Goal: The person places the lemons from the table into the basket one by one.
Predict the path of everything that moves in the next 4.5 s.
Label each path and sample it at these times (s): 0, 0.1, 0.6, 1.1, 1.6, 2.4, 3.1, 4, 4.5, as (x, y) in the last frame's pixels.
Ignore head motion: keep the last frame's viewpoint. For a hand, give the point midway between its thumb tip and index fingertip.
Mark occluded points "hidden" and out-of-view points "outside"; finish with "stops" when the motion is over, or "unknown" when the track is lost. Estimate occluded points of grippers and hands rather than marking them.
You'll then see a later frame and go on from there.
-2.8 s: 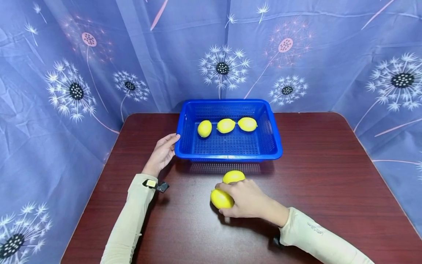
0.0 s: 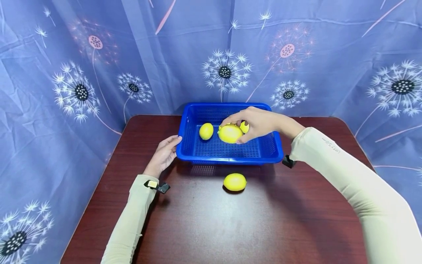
yellow lemon: (230, 133) (229, 132) (227, 128) (222, 132) (220, 136) (221, 144) (225, 147) stops
right hand: (231, 135) (230, 133) (228, 129) (222, 132) (220, 138) (220, 140) (219, 134) (235, 146) (243, 163)

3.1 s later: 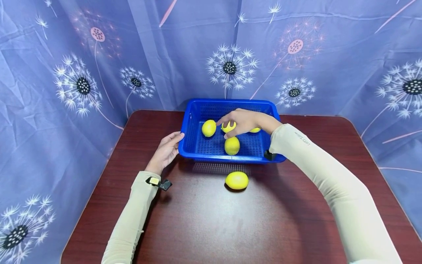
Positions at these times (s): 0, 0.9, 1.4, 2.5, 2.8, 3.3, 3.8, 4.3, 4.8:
right hand: (223, 132) (238, 145) (247, 161) (243, 183) (240, 182) (240, 182) (241, 183) (244, 183) (248, 183)

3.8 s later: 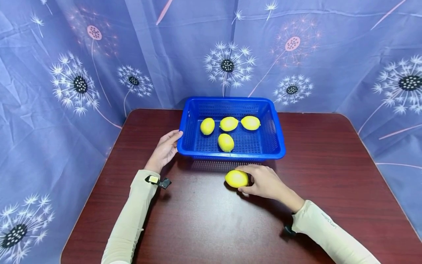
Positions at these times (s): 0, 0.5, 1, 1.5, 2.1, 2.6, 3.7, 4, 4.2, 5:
yellow lemon: (237, 178) (239, 179) (243, 178) (245, 169) (254, 139) (254, 121) (243, 111) (242, 115) (243, 118) (244, 133)
right hand: (239, 180) (243, 180) (246, 180) (249, 170) (258, 139) (256, 121) (246, 112) (244, 116) (245, 119) (246, 132)

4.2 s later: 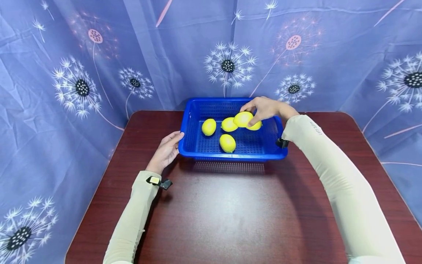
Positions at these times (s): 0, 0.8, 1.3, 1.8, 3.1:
yellow lemon: (244, 119) (246, 134) (247, 137) (251, 140) (251, 139)
right hand: (246, 119) (248, 132) (249, 137) (247, 132) (280, 124)

